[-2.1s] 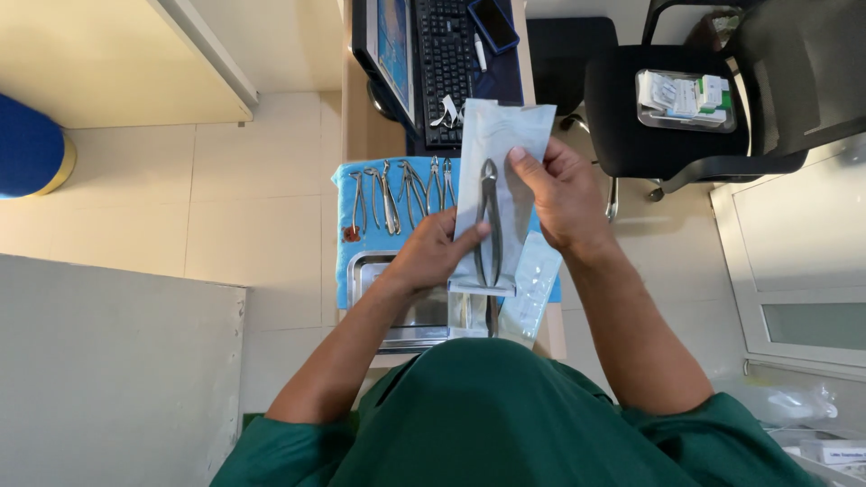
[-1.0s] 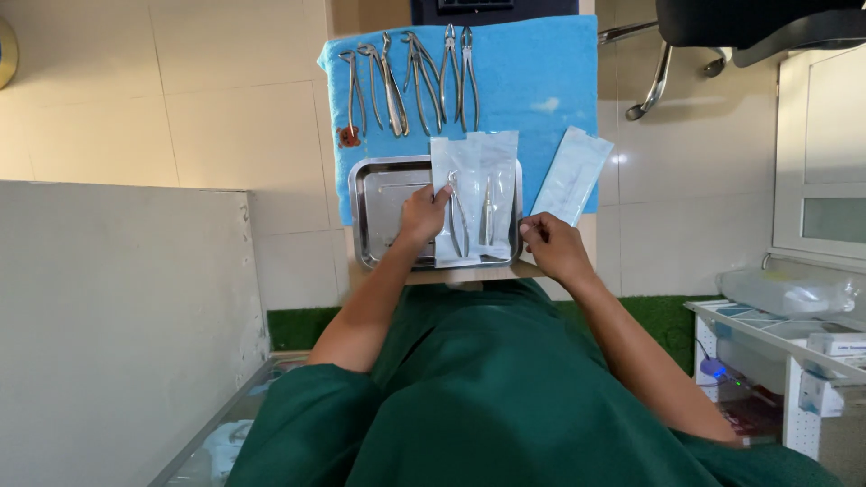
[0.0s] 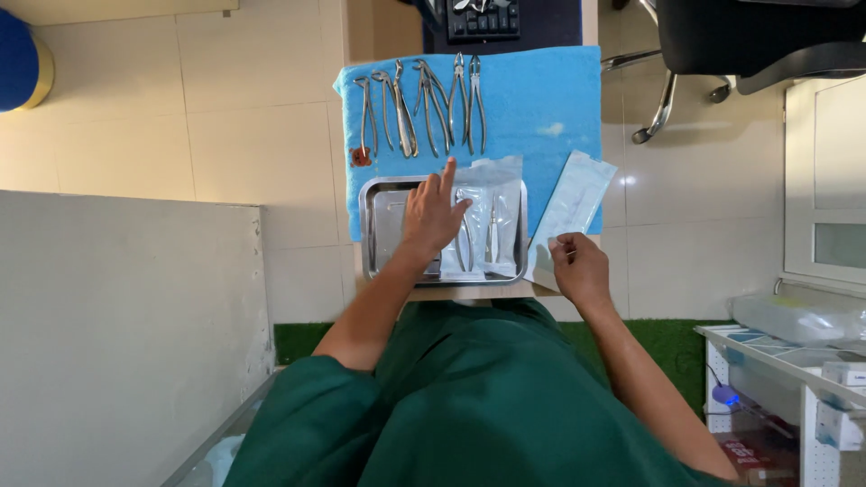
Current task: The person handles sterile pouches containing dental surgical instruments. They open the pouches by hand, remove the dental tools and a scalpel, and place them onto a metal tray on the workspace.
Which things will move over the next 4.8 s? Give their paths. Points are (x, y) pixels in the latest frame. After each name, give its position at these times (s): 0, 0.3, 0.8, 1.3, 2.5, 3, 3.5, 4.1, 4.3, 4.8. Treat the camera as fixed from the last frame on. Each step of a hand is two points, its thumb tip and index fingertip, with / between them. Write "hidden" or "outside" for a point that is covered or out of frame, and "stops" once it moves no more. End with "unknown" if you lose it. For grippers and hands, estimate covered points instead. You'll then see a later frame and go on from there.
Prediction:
empty white sterile pouch: (572, 210) (572, 210) (575, 207) (588, 205) (607, 109) (613, 124) (584, 102) (549, 147) (550, 151) (557, 136)
left hand: (469, 207)/(451, 159) (462, 170)/(454, 145) (484, 191)/(484, 174) (491, 190)/(487, 169) (550, 180)/(567, 146) (550, 157)/(556, 138) (537, 155)/(539, 128) (535, 148)/(534, 128) (534, 147)/(532, 128) (542, 147)/(526, 120)
right hand: (551, 243)/(561, 242) (576, 216)/(602, 217) (587, 165)/(591, 148) (599, 152)/(603, 151) (580, 206)/(590, 192) (580, 191)/(586, 190) (572, 166)/(568, 146) (567, 158)/(567, 133) stops

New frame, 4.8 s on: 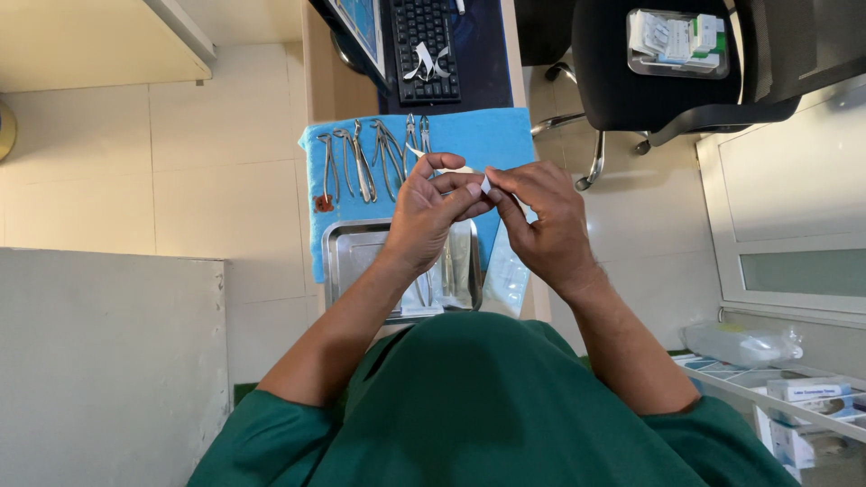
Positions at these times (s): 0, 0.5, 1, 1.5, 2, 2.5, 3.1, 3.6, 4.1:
empty white sterile pouch: (457, 169) (455, 126) (424, 133) (421, 126) (423, 119) (423, 115) (444, 116) (450, 127) (481, 177)
left hand: (472, 185)/(459, 164) (485, 195)/(469, 172) (494, 197)/(478, 152) (493, 203)/(479, 147) (493, 204)/(482, 148) (494, 202)/(483, 149) (492, 196)/(469, 141) (494, 197)/(468, 139) (481, 190)/(455, 148)

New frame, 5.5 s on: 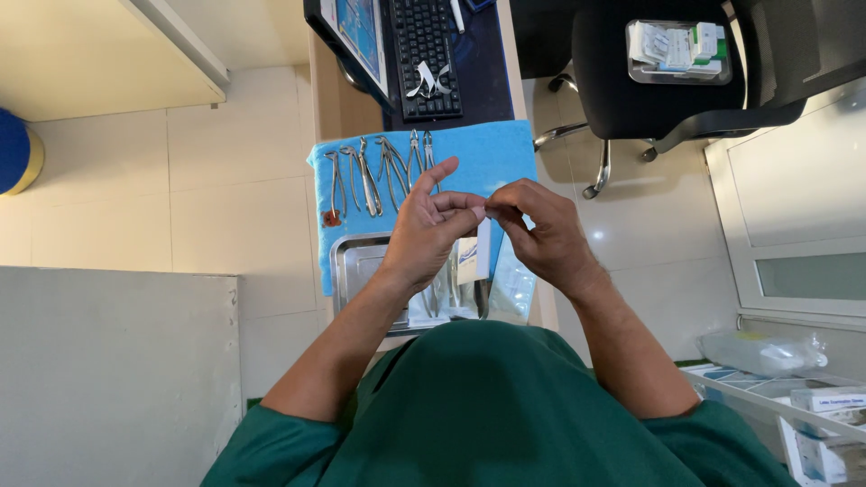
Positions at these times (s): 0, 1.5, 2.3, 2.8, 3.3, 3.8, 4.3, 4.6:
empty white sterile pouch: (474, 250) (469, 253) (474, 252) (476, 251) (467, 215) (463, 178) (448, 178) (443, 170)
left hand: (479, 211)/(451, 163) (483, 221)/(460, 166) (477, 218)/(459, 169) (476, 214)/(458, 170) (461, 198)/(457, 178) (467, 200)/(454, 183) (481, 216)/(456, 180) (480, 215)/(456, 180)

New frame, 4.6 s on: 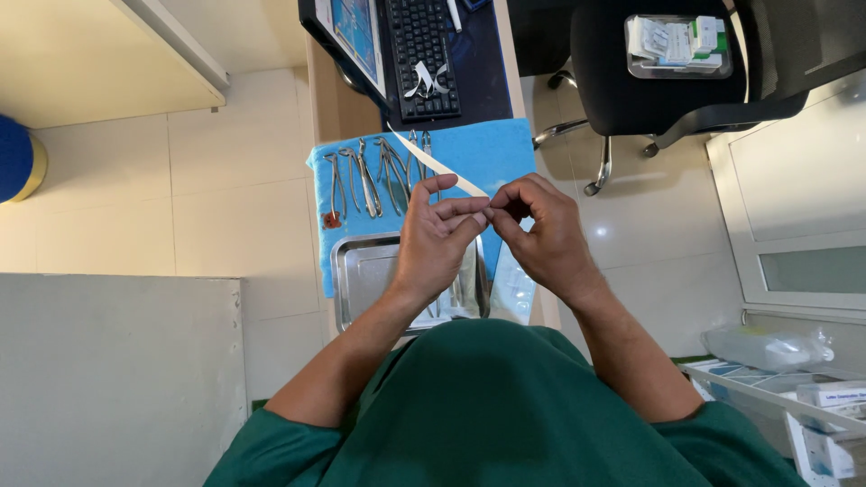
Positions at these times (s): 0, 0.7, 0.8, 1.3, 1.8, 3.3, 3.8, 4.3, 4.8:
empty white sterile pouch: (441, 169) (451, 188) (457, 196) (488, 158) (410, 124) (421, 127) (496, 113) (499, 113) (501, 128)
white paper backing strip: hidden hidden hidden (491, 233) (569, 185) hidden hidden hidden hidden
left hand: (479, 214)/(455, 179) (461, 192)/(462, 194) (465, 197)/(472, 207) (463, 207)/(458, 178) (414, 206)/(405, 176) (432, 207)/(413, 157) (476, 205)/(434, 115) (492, 211)/(499, 149) (503, 213)/(497, 140)
right hand: (488, 211)/(496, 208) (485, 231)/(486, 220) (479, 240)/(480, 228) (495, 245)/(502, 244) (576, 167)/(587, 155) (493, 188)/(489, 159) (527, 228)/(525, 208) (537, 210)/(547, 207) (530, 199)/(541, 199)

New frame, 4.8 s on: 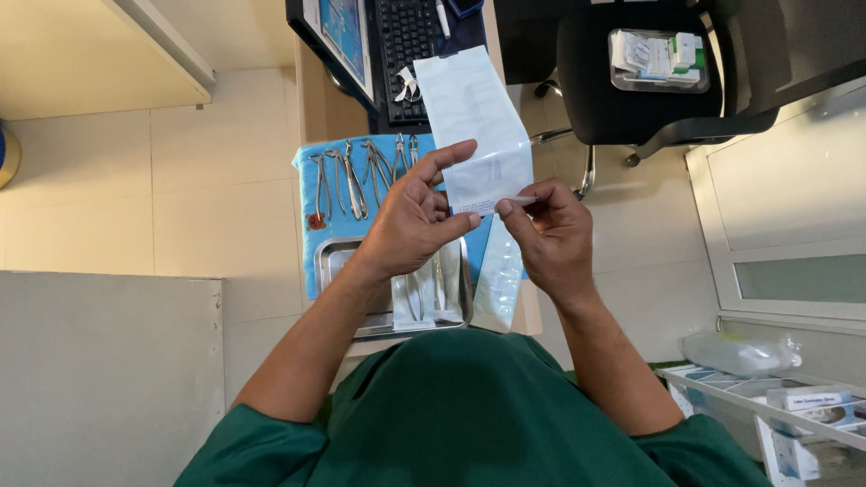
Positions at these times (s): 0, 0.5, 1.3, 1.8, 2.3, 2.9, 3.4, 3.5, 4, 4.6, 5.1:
empty white sterile pouch: (476, 133) (474, 130) (478, 120) (480, 112) (473, 115) (361, 234) (345, 250) (345, 245) (383, 236) (430, 222) (452, 229)
left hand: (477, 219)/(472, 144) (475, 208)/(467, 134) (477, 204)/(467, 130) (480, 214)/(479, 149) (456, 213)/(463, 134) (357, 229)/(305, 175) (335, 232)/(325, 208) (341, 231)/(330, 206) (387, 212)/(380, 182) (439, 200)/(442, 173) (439, 168)/(442, 198)
right hand: (505, 205)/(515, 205) (501, 196)/(514, 195) (491, 198)/(553, 137) (494, 202)/(529, 154) (491, 198)/(510, 153) (433, 223)/(434, 221) (343, 147)/(337, 158) (326, 192)/(319, 174) (391, 171)/(387, 159) (451, 163)/(454, 146) (459, 182)/(442, 175)

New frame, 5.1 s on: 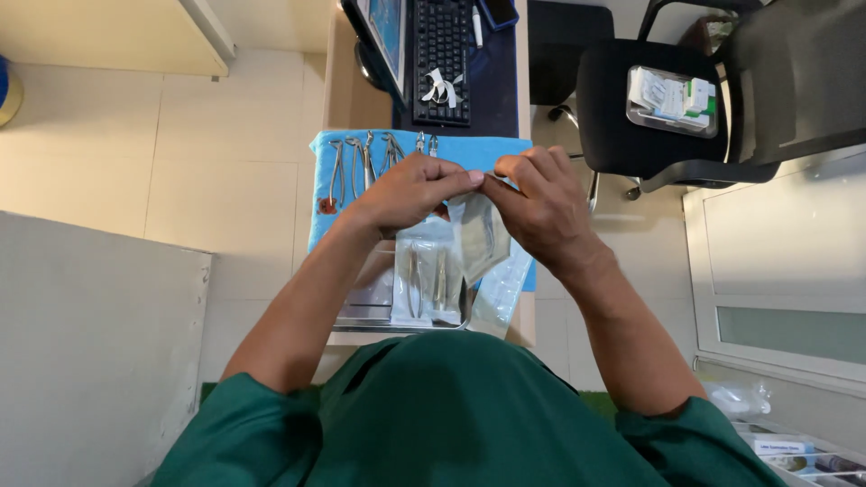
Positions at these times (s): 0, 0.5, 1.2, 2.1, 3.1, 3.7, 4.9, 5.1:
empty white sterile pouch: (479, 233) (479, 245) (482, 244) (469, 236) (436, 210) (430, 225) (361, 238) (362, 241)
left hand: (475, 171)/(471, 201) (459, 184)/(462, 187) (462, 185)/(458, 186) (457, 185)/(454, 192) (454, 203)/(448, 185) (443, 217)/(449, 189) (367, 224)/(356, 208) (369, 228)/(359, 208)
right hand: (494, 187)/(480, 178) (485, 200)/(470, 192) (479, 201)/(478, 189) (483, 198)/(467, 188) (490, 179)/(492, 178) (489, 194)/(490, 205) (424, 169)/(441, 165) (424, 162)/(442, 162)

